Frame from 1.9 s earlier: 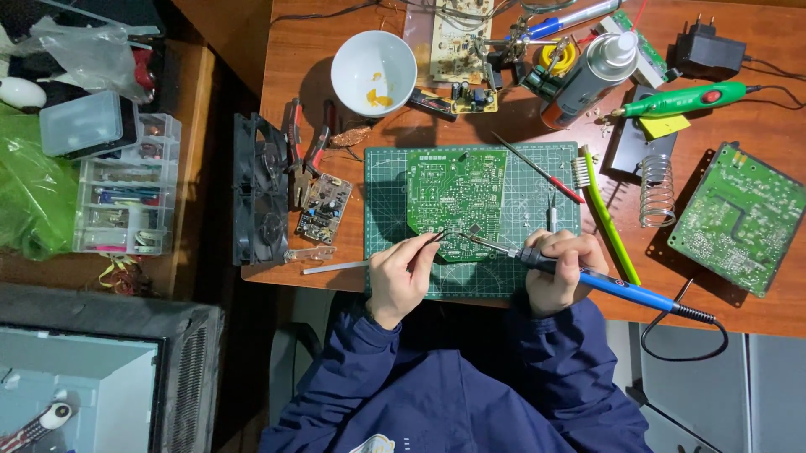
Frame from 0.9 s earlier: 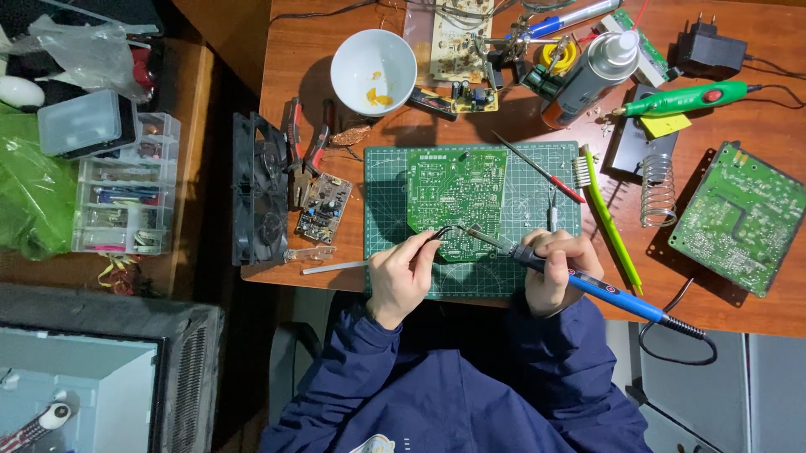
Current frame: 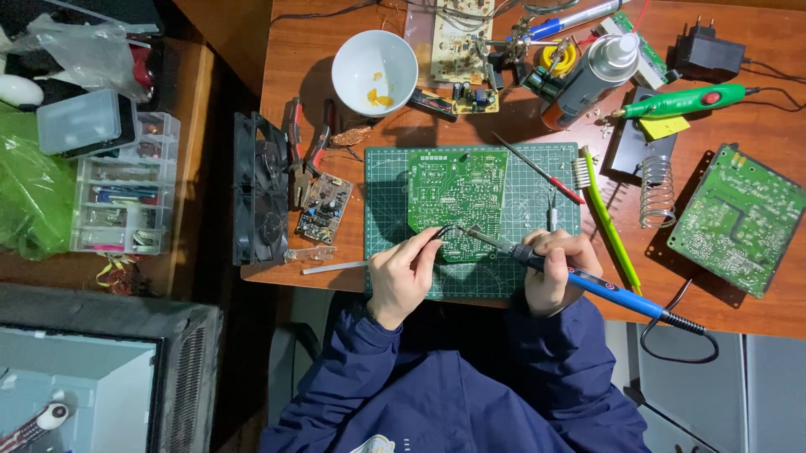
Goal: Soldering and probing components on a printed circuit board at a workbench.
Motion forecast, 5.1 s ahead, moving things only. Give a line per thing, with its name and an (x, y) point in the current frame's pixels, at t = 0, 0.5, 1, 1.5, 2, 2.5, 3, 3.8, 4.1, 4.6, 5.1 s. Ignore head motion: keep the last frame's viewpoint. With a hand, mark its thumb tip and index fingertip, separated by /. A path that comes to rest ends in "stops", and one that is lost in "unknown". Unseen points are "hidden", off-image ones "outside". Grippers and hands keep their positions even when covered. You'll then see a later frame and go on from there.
right hand: (557, 250)/(546, 256) (558, 251)/(548, 257) (557, 247)/(547, 255) (555, 246)/(546, 253) (558, 241)/(549, 252) (554, 232)/(541, 245) (554, 232)/(541, 244) (560, 246)/(546, 254) stops

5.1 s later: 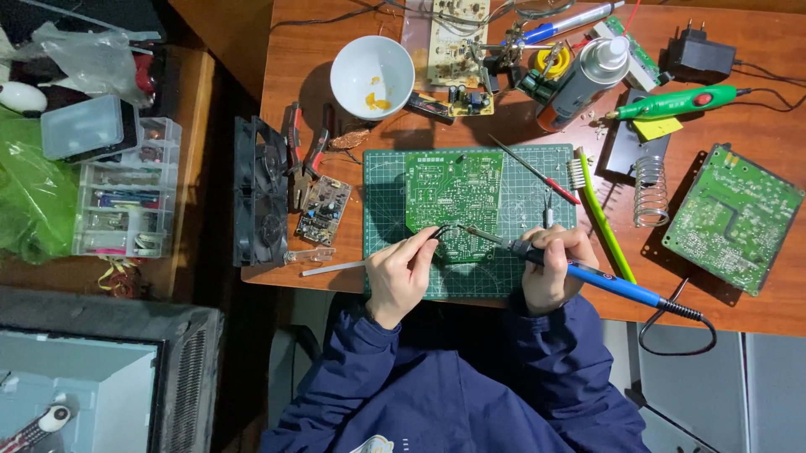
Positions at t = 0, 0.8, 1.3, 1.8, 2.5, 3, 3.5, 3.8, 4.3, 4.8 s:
right hand: (556, 242)/(544, 250) (559, 244)/(546, 252) (563, 249)/(549, 256) (557, 247)/(546, 256) (563, 250)/(552, 259) (560, 249)/(549, 256) (564, 251)/(551, 257) (569, 249)/(554, 256) (572, 246)/(555, 253) (575, 245)/(556, 253)

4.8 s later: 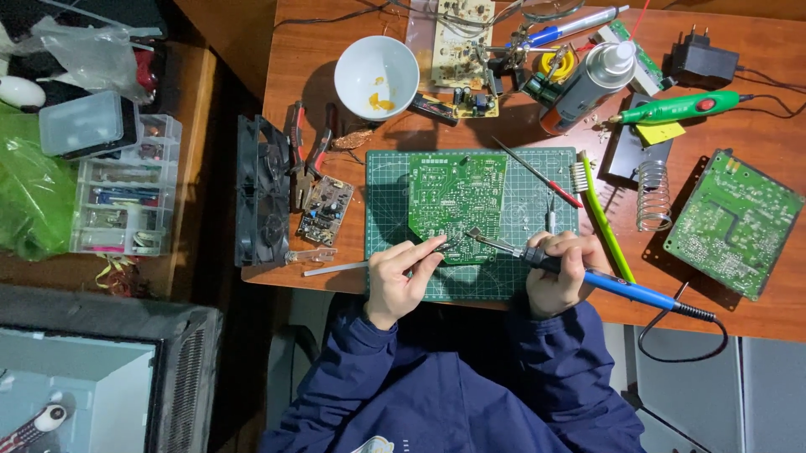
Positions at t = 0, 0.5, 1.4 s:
black curved tweezers: (429, 254) (424, 251) (413, 245)
left hand: (437, 253)/(443, 239) (431, 247)/(440, 234) (412, 247)/(420, 236)

